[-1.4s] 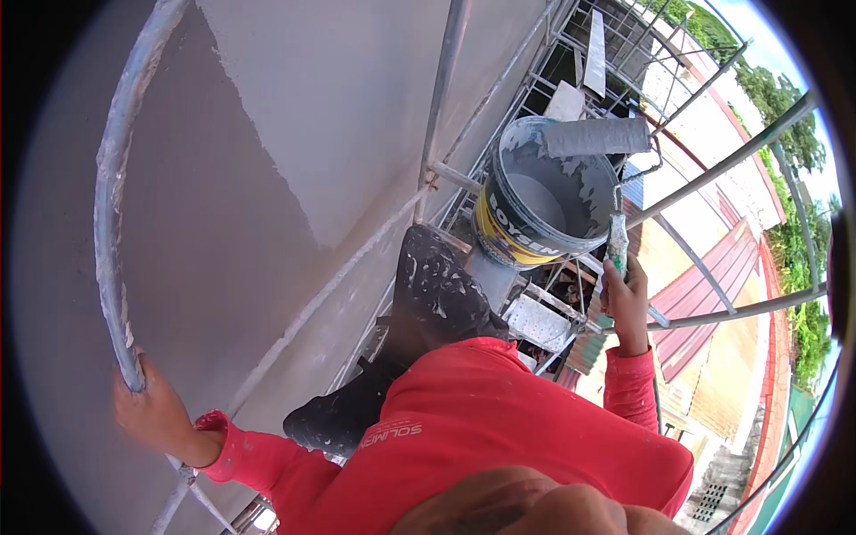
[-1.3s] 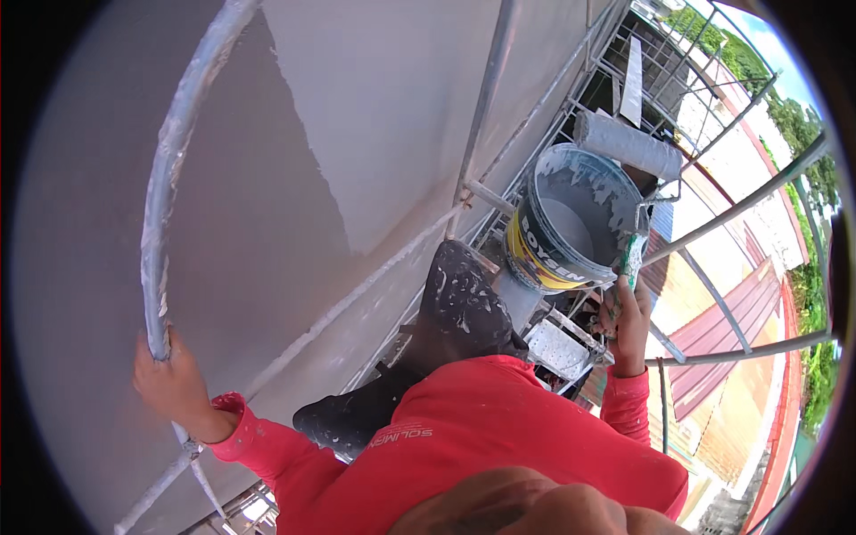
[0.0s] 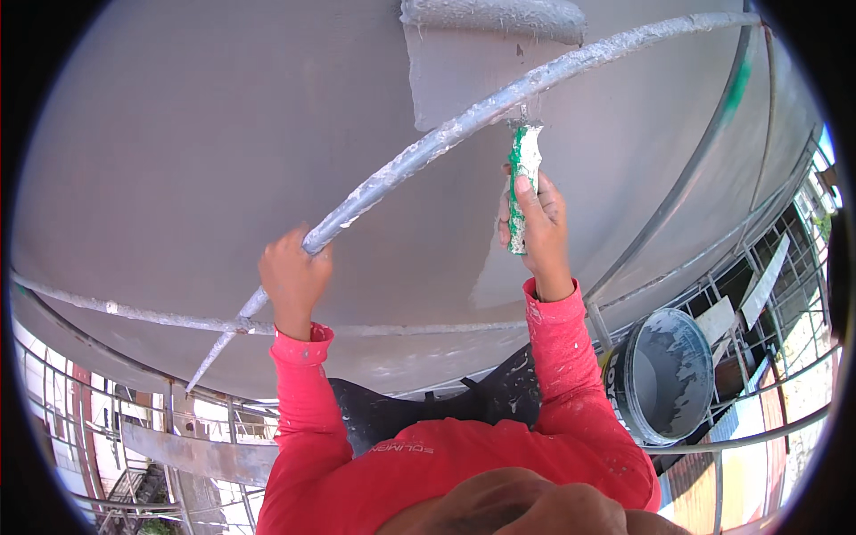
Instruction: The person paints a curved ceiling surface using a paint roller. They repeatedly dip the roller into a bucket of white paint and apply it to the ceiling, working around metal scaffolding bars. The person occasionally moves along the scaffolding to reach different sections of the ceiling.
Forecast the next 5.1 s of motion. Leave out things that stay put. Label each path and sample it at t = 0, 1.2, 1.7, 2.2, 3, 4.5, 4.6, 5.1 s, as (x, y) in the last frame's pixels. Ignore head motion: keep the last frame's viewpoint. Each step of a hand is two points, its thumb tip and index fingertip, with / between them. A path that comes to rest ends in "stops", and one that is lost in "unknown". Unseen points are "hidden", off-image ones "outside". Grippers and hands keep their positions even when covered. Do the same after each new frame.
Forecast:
paint roller with green handle: (524, 131) (483, 304) (475, 313) (506, 279) (479, 310) (486, 309) (485, 308) (541, 255)
left hand: (324, 238)/(308, 246) (331, 236)/(321, 238) (334, 241)/(324, 246) (331, 241)/(319, 247) (331, 246)/(325, 251) (341, 237)/(332, 241) (344, 240)/(331, 238) (327, 242)/(312, 250)
right hand: (521, 176)/(504, 170) (502, 327)/(503, 331) (478, 308)/(482, 311) (535, 277)/(532, 289) (484, 304)/(487, 309) (490, 303)/(494, 309) (492, 306)/(495, 312) (553, 316)/(546, 312)

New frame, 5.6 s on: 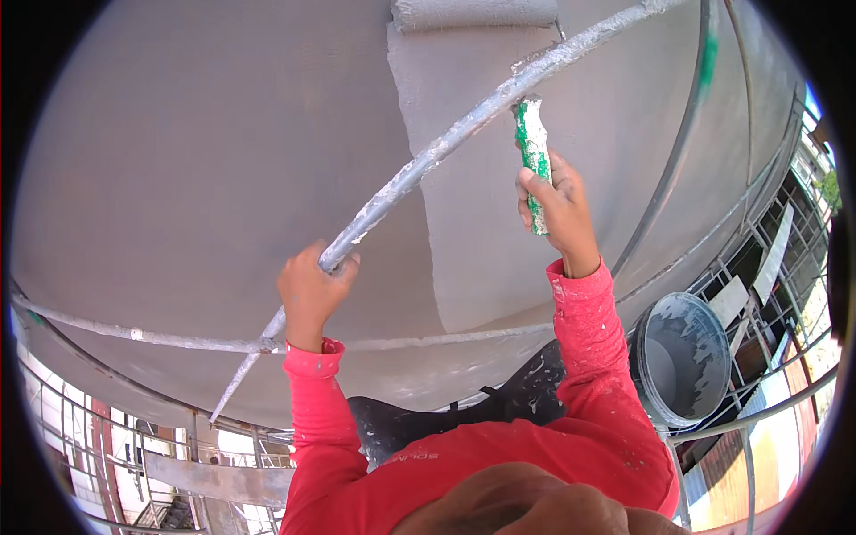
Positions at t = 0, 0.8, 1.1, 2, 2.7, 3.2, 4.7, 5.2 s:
paint roller with green handle: (527, 107) (485, 22) outside outside (436, 15) (493, 21) (464, 13) (486, 56)
left hand: (354, 258)/(330, 265) (514, 51)/(496, 88) (485, 10)/(480, 46) outside (450, 50)/(440, 101) (515, 49)/(517, 90) (474, 33)/(470, 71) (457, 129)/(422, 141)
right hand: (523, 173)/(517, 154) (471, 92)/(477, 61) (569, 102)/(597, 81) (548, 23)/(561, 44) (545, 17)/(562, 37) (546, 14)/(560, 40) (487, 105)/(482, 74) (488, 116)/(494, 95)

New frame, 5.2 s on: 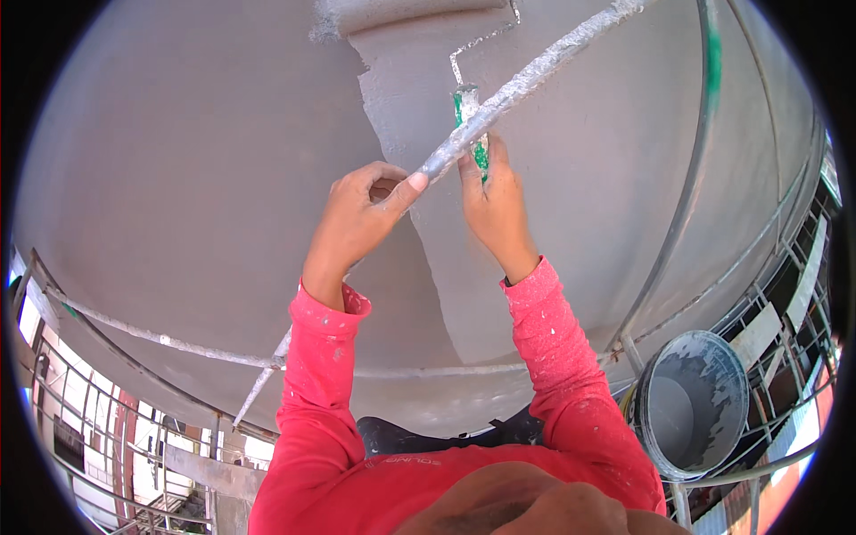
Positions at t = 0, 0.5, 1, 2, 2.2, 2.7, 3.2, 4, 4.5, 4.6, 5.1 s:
paint roller with green handle: (465, 94) (473, 54) (515, 301) (500, 351) (493, 352) (487, 322) (468, 240) (490, 344) (484, 349) (486, 352) (478, 339)
left hand: (425, 175)/(405, 185) (416, 223)/(384, 236) (389, 261)/(357, 250) (355, 280)/(344, 284) (366, 280)/(350, 280) (360, 275)/(344, 281) stops
right hand: (468, 156)/(480, 131) (469, 115)/(481, 97) (506, 337)/(515, 331) (506, 351)/(512, 355) (496, 352)/(502, 355) (501, 358)/(509, 373) (482, 309)/(491, 324) (494, 386)/(499, 396) (488, 347)/(495, 352) (488, 350)/(496, 351) (491, 349)/(497, 359)

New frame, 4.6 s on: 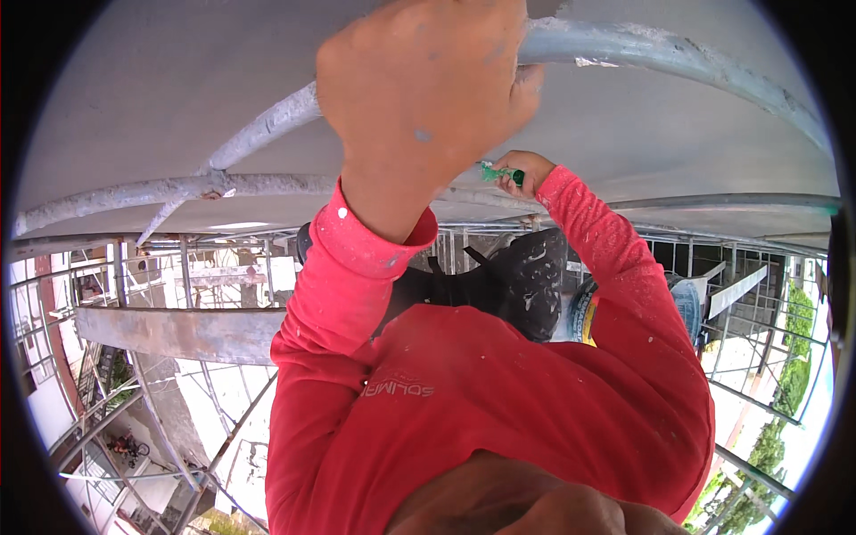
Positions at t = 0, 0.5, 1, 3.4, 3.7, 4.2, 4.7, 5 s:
paint roller with green handle: (486, 170) (529, 174) (701, 192) hidden hidden hidden hidden hidden
left hand: (492, 49)/(475, 39) (477, 35)/(451, 36) (481, 41)/(450, 46) (514, 47)/(482, 50) (507, 44)/(476, 45) (506, 48)/(476, 48) (520, 52)/(483, 53) (513, 50)/(477, 47)
right hand: (490, 168)/(498, 172) (545, 195)/(545, 210) (700, 281)/(674, 278) unknown

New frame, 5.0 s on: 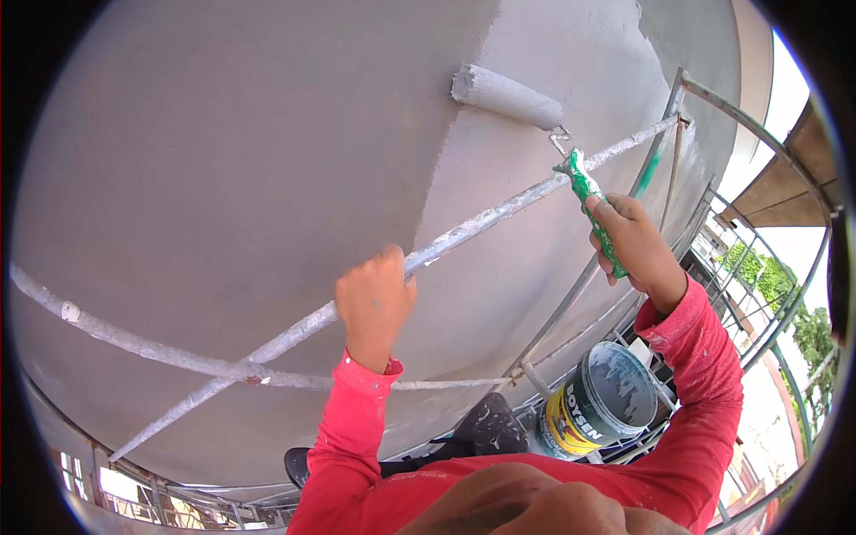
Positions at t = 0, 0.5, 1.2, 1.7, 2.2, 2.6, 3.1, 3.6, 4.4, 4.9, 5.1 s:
paint roller with green handle: (572, 162) outside (603, 166) (610, 324) (543, 223) (580, 164) (526, 310) (494, 382) (641, 394) (613, 403) (623, 398)
left hand: (405, 274)/(390, 277) (406, 275)/(391, 278) (390, 272)/(377, 275) (380, 274)/(371, 276) (371, 273)/(362, 279) (360, 276)/(349, 280) (365, 268)/(351, 277) (367, 265)/(350, 270) (353, 258)/(325, 254) (341, 256)/(318, 253) (334, 257)/(310, 259)
right hand: (592, 199)/(591, 220) outside (621, 205)/(612, 220) (600, 349)/(591, 355) (536, 247)/(531, 252) (570, 170)/(566, 181) (519, 330)/(524, 329) (495, 399)/(503, 404) (647, 409)/(639, 413) (619, 402)/(617, 407) (627, 397)/(622, 404)

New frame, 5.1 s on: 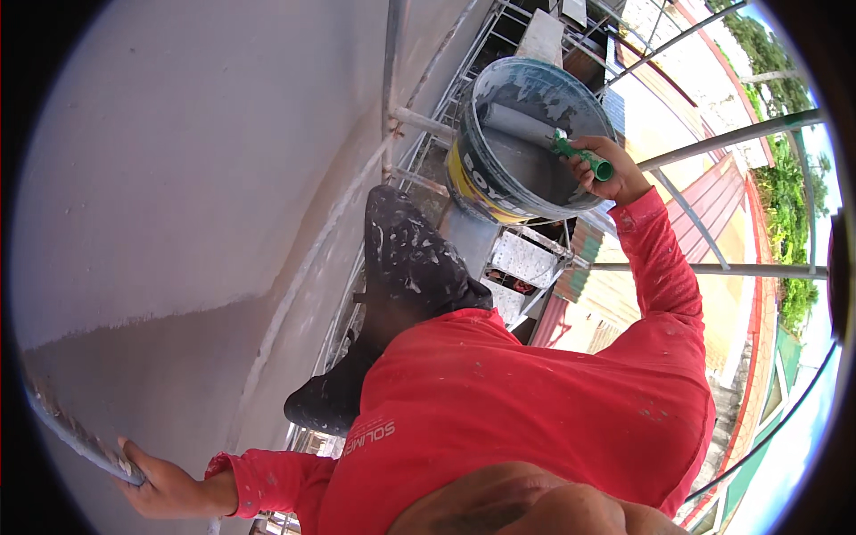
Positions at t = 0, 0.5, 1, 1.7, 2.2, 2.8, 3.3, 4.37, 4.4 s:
paint roller with green handle: (562, 143) (545, 148) (551, 151) (551, 147) (598, 169) (600, 203) (361, 182) (207, 350) (214, 348)
left hand: (116, 437)/(119, 446) (117, 429)/(120, 440) (119, 428)/(117, 434) (120, 428)/(116, 433) (118, 421)/(114, 424) (116, 414)/(118, 418) (133, 414)/(135, 433) (168, 483)/(174, 473) (168, 482)/(174, 472)
right hand: (569, 142)/(564, 153) (554, 146)/(551, 154) (562, 145)/(560, 154) (563, 140)/(559, 150) (614, 212)/(612, 214) (579, 251)/(581, 245) (370, 249)/(360, 220) (243, 377)/(243, 370) (251, 376)/(250, 370)

